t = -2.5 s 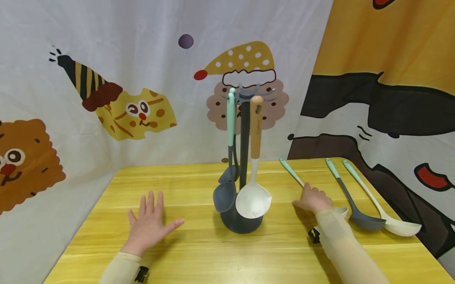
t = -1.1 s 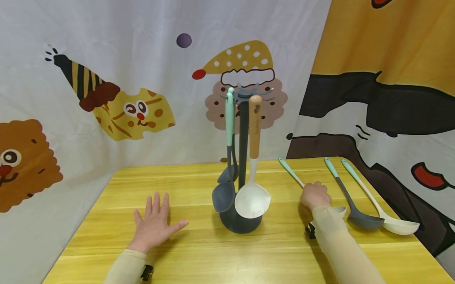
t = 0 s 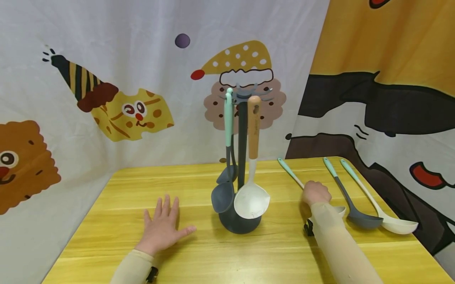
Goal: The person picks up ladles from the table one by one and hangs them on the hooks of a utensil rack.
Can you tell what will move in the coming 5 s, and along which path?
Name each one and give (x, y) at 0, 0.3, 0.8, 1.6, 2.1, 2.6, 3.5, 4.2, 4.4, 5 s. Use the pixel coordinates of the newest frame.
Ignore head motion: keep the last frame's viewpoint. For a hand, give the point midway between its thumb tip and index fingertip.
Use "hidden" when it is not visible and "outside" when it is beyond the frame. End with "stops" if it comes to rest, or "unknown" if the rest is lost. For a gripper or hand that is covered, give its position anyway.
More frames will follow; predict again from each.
white ladle with mint handle: (301, 184) (301, 185) (299, 179) (294, 169) (293, 159) (297, 153) (290, 154) (283, 154) (283, 154) (277, 155)
right hand: (311, 194) (311, 195) (307, 189) (299, 178) (299, 170) (300, 166) (292, 168) (286, 169) (285, 169) (279, 173)

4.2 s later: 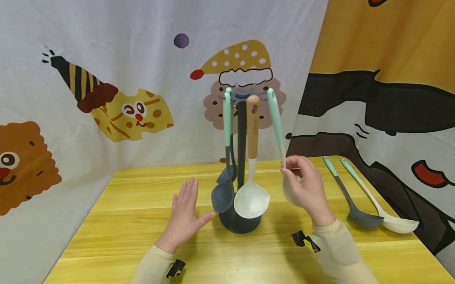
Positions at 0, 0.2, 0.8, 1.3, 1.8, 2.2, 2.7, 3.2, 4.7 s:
white ladle with mint handle: (283, 154) (282, 154) (276, 155) (271, 156) (270, 155) (269, 155) (268, 155) stops
right hand: (285, 169) (284, 169) (278, 172) (273, 173) (273, 170) (272, 169) (270, 171) stops

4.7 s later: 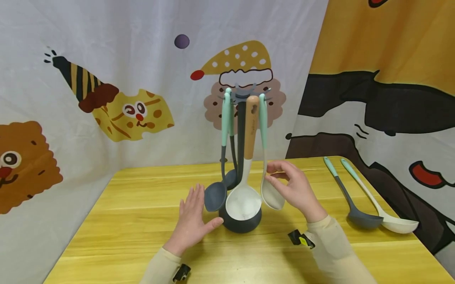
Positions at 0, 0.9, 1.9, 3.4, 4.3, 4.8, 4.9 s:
left hand: (213, 203) (205, 205) (194, 209) unknown
right hand: (268, 174) (278, 184) (288, 197) (284, 157) (280, 131) (269, 127) (268, 127)

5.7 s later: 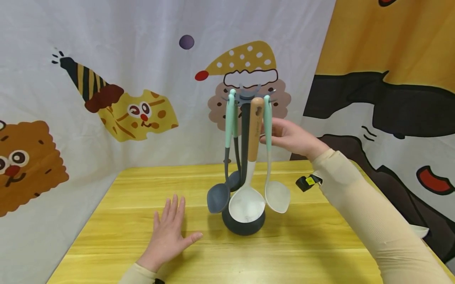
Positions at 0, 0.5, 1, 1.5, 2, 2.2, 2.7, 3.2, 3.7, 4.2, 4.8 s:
white ladle with mint handle: (269, 158) (269, 158) (269, 158) (269, 158) (269, 158) (269, 158) (266, 163) (260, 169) (254, 170) stops
right hand: (261, 138) (251, 138) (248, 142) (243, 150) (242, 150) (243, 149) (242, 148) (247, 150) (246, 148) (249, 149) (269, 165)

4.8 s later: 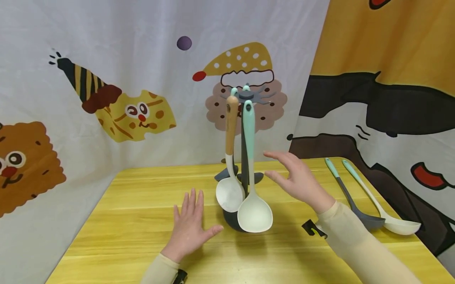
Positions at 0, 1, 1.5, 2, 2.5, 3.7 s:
left hand: (211, 210) (190, 212) (180, 210) unknown
right hand: (267, 164) (307, 175) (324, 174) (335, 170) (338, 171) (339, 187)

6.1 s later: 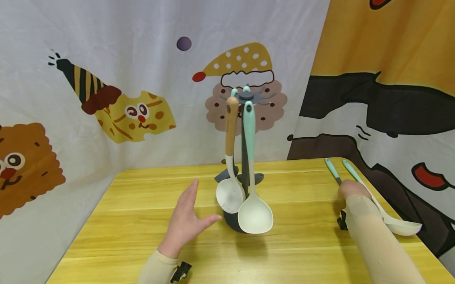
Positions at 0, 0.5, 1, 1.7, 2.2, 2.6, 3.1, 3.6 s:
dark gray ladle with mint handle: hidden hidden hidden (316, 164) (310, 154) (307, 148) (296, 155) (290, 159)
left hand: (209, 198) (214, 199) (220, 201) (226, 199) unknown

